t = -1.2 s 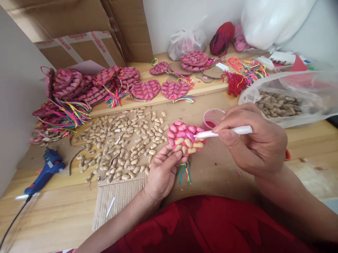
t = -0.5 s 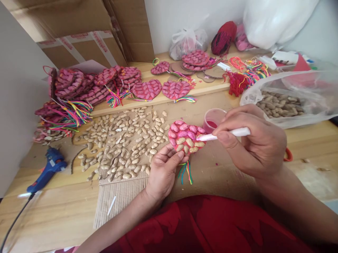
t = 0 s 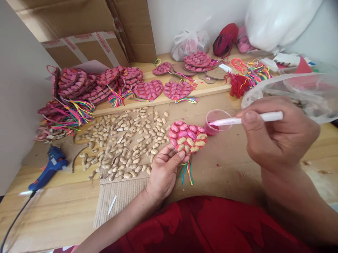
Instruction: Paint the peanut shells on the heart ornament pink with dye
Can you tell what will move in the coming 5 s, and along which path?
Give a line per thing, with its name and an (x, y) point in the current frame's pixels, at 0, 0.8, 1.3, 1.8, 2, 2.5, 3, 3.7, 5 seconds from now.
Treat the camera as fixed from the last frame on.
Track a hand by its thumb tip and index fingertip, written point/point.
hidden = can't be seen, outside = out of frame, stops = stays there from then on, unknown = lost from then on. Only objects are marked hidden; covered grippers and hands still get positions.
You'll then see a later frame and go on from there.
white dye brush pen: (246, 119) (237, 117) (232, 129) (227, 129) (228, 128) (226, 131) (229, 129) (231, 129) (227, 131)
right hand: (242, 117)/(241, 116) (230, 113)/(234, 115) (229, 128)/(227, 127) (223, 128)/(222, 127) (224, 128)/(223, 127) (221, 131)/(223, 129) (227, 129)/(225, 128) (228, 128)/(225, 128) (223, 132)/(221, 130)

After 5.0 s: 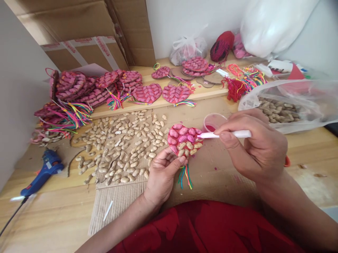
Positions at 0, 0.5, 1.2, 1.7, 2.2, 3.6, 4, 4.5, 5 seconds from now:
white dye brush pen: (224, 135) (221, 136) (223, 135) (230, 132) (227, 134) (231, 133) (231, 132) (231, 132) (229, 128)
right hand: (220, 136)/(218, 135) (219, 136)/(217, 135) (219, 135)/(217, 133) (226, 132)/(223, 131) (224, 134)/(223, 134) (226, 134)/(226, 134) (227, 133)/(225, 133) (228, 134)/(223, 131) (226, 130)/(223, 126)

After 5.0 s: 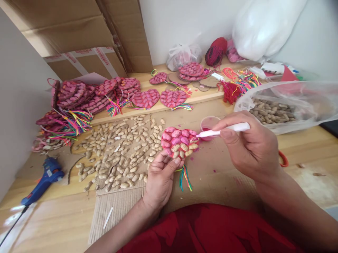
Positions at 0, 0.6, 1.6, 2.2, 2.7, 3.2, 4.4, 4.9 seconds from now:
white dye brush pen: (223, 131) (223, 133) (228, 135) (232, 131) (229, 134) (220, 139) (226, 138) (229, 134)
right hand: (221, 133)/(217, 129) (222, 133)/(216, 132) (226, 136)/(220, 134) (231, 132)/(224, 131) (226, 136)/(220, 133) (216, 142)/(213, 137) (224, 139)/(218, 135) (227, 137)/(222, 134)

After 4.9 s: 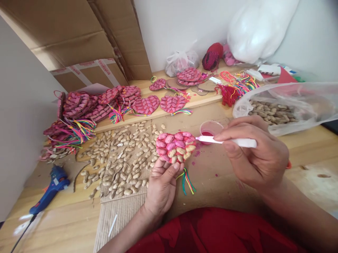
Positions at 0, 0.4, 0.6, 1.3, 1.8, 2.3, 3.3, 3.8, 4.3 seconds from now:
white dye brush pen: (226, 141) (228, 141) (225, 141) (230, 137) (226, 137) (231, 136) (227, 137) (225, 140) (218, 132)
right hand: (224, 143)/(220, 140) (226, 144)/(221, 141) (225, 145)/(219, 140) (233, 135)/(225, 134) (228, 135)/(222, 135) (231, 134)/(224, 134) (227, 137)/(221, 137) (225, 138)/(220, 137) (215, 129)/(216, 130)

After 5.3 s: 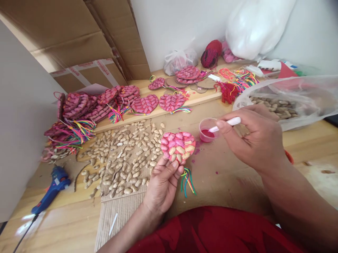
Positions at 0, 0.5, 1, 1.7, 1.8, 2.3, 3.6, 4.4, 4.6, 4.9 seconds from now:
white dye brush pen: (224, 125) (225, 132) (225, 131) (226, 130) (226, 131) (220, 134) (214, 143) (210, 143) (215, 141) (208, 144)
right hand: (218, 125)/(219, 124) (225, 130)/(220, 129) (222, 129)/(218, 129) (225, 129)/(219, 128) (224, 129)/(219, 129) (221, 132)/(215, 131) (209, 144)/(205, 142) (209, 145)/(205, 142) (210, 143)/(206, 141) (206, 148)/(202, 145)

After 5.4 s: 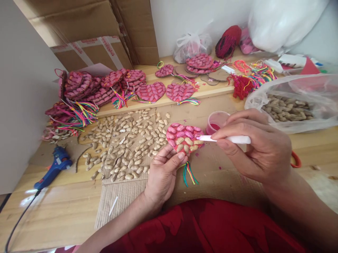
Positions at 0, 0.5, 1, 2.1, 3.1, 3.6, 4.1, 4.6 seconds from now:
white dye brush pen: (223, 139) (226, 137) (224, 137) (230, 133) (230, 132) (234, 130) (229, 132) (232, 130)
right hand: (218, 142)/(216, 138) (220, 140)/(219, 136) (221, 139)/(218, 136) (225, 133)/(224, 131) (226, 133)/(225, 129) (227, 132)/(226, 128) (226, 132)/(224, 130) (229, 130)/(228, 128)

